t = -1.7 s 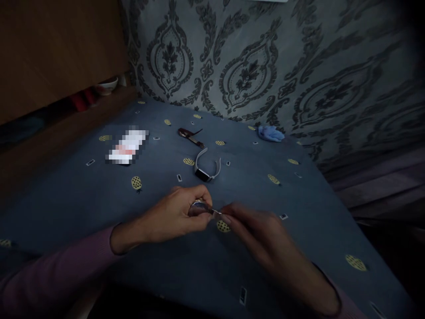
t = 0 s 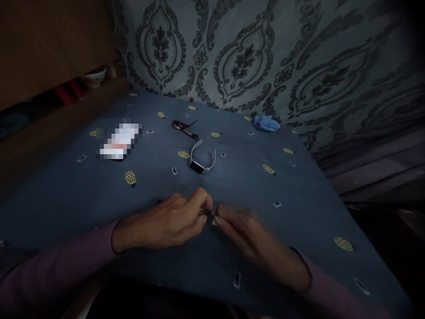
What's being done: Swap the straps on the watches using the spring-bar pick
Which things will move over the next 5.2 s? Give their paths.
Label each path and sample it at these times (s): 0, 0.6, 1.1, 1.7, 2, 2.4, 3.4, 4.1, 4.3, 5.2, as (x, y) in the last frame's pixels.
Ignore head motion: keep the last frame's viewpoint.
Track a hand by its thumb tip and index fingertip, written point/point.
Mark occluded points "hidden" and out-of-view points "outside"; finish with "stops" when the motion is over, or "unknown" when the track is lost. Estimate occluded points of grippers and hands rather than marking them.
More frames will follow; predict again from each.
round metal watch with brown leather strap: (206, 212) (200, 210) (202, 209) (205, 212) (206, 215) (207, 211) (197, 202) (198, 203) (201, 199) (189, 191)
left hand: (203, 216)/(208, 214) (206, 212)/(205, 209) (204, 212)/(206, 210) (199, 212)/(206, 215) (200, 209)/(203, 221) (201, 208)/(204, 212) (207, 206)/(206, 209) (208, 213)/(210, 210) (206, 215)/(208, 190) (199, 199)/(192, 203)
right hand: (213, 215)/(222, 234) (214, 216)/(221, 233) (210, 210)/(224, 231) (207, 208)/(219, 233) (207, 207)/(215, 232) (207, 204)/(216, 230) (216, 196)/(229, 219) (214, 186)/(222, 207) (214, 180)/(224, 203) (211, 209)/(209, 225)

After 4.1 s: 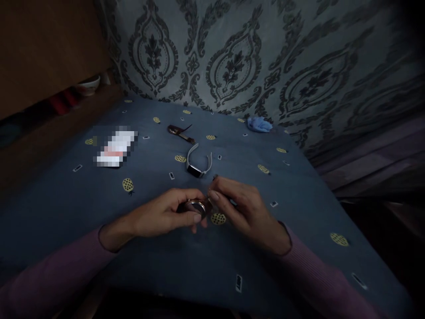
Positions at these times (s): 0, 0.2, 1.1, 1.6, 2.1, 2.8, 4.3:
round metal watch with brown leather strap: (196, 208) (198, 205) (186, 197) (192, 196) (200, 205) (192, 192) (186, 202)
thin metal spring-bar pick: hidden hidden hidden hidden (257, 197) (241, 190) (203, 195)
left hand: (205, 219)/(208, 215) (204, 220)/(205, 195) (197, 204)/(190, 208) (199, 197)/(200, 200) (193, 179)/(203, 172) (202, 192)/(200, 197) (192, 180)/(188, 204)
right hand: (210, 191)/(220, 212) (210, 185)/(221, 208) (209, 214)/(208, 231) (227, 202)/(214, 220) (252, 170)/(251, 195) (236, 164)/(240, 187) (203, 197)/(192, 207)

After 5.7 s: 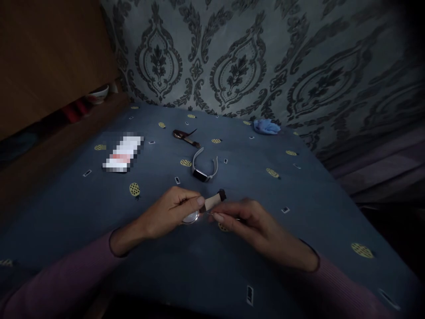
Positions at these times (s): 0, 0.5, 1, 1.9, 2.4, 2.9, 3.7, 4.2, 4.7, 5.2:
round metal watch with brown leather strap: (191, 216) (190, 220) (191, 222) (192, 221) (191, 222) (192, 224) (192, 226) stops
thin metal spring-bar pick: (216, 215) (211, 219) (213, 218) (213, 218) (212, 218) (213, 220) (211, 220) stops
left hand: (208, 199)/(194, 221) (209, 202)/(202, 227) (209, 206)/(200, 231) (211, 204)/(200, 228) (211, 204)/(196, 227) (212, 206)/(197, 229) (212, 208)/(195, 230) (213, 208)/(197, 232) (212, 209)/(198, 231) (212, 212)/(197, 232)
right hand: (211, 214)/(210, 231) (210, 218)/(206, 232) (212, 219)/(202, 230) (212, 219)/(216, 236) (210, 219)/(217, 236) (211, 220)/(218, 237) (209, 221)/(217, 240) (209, 220)/(215, 237) (210, 220)/(216, 237) (206, 226)/(220, 241)

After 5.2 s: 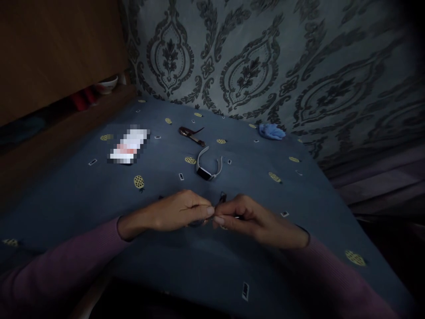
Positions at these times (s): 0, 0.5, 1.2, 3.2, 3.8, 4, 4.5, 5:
round metal watch with brown leather strap: (197, 222) (197, 209) (198, 213) (199, 214) (202, 197) (201, 188) (211, 190) (198, 182)
thin metal spring-bar pick: (215, 218) (218, 205) (221, 210) hidden (229, 194) (227, 193) stops
left hand: (218, 208)/(201, 227) (214, 192)/(201, 213) (214, 196)/(199, 216) (215, 202)/(198, 219) (211, 204)/(213, 207) (216, 189)/(218, 194) (222, 190)/(222, 193) (211, 182)/(203, 178)
right hand: (212, 221)/(224, 237) (218, 206)/(207, 215) (218, 209)/(205, 215) unknown

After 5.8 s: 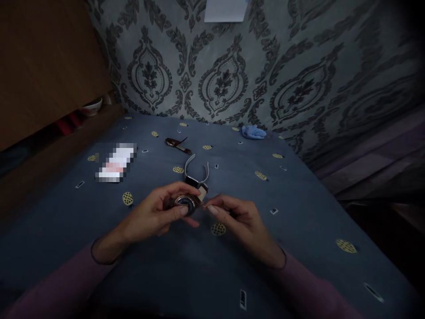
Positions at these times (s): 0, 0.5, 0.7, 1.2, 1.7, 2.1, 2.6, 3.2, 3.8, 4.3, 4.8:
round metal watch with brown leather strap: (185, 205) (186, 207) (187, 207) (187, 209) (186, 210) (187, 211) (187, 210) (187, 210) (187, 211) (187, 214) (188, 215)
thin metal spring-bar pick: (207, 207) (206, 209) (207, 210) (207, 211) (207, 212) (207, 213) (206, 213) (207, 212) (208, 214) (208, 216) (208, 218)
left hand: (192, 207)/(200, 195) (194, 209)/(202, 200) (194, 210)/(202, 200) (194, 212)/(201, 202) (193, 213)/(203, 201) (194, 214)/(203, 202) (194, 214)/(204, 199) (193, 214)/(206, 205) (193, 215)/(205, 206) (193, 217)/(206, 208) (193, 219)/(206, 210)
right hand: (207, 206)/(200, 212) (203, 209)/(194, 212) (204, 208)/(194, 212) (204, 210)/(194, 214) (203, 210)/(195, 214) (204, 212)/(195, 218) (202, 211)/(195, 217) (202, 210)/(195, 217) (204, 213)/(198, 220) (203, 214)/(197, 221) (204, 218)/(200, 225)

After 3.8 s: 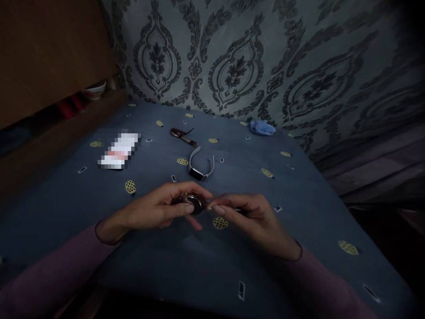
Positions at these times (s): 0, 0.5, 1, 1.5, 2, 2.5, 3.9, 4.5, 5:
right hand: (211, 206)/(204, 213) (211, 207)/(203, 213) (211, 211)/(205, 217) (211, 212)/(204, 217) (210, 212)/(204, 219) (209, 212)/(204, 219) (216, 206)/(216, 219) stops

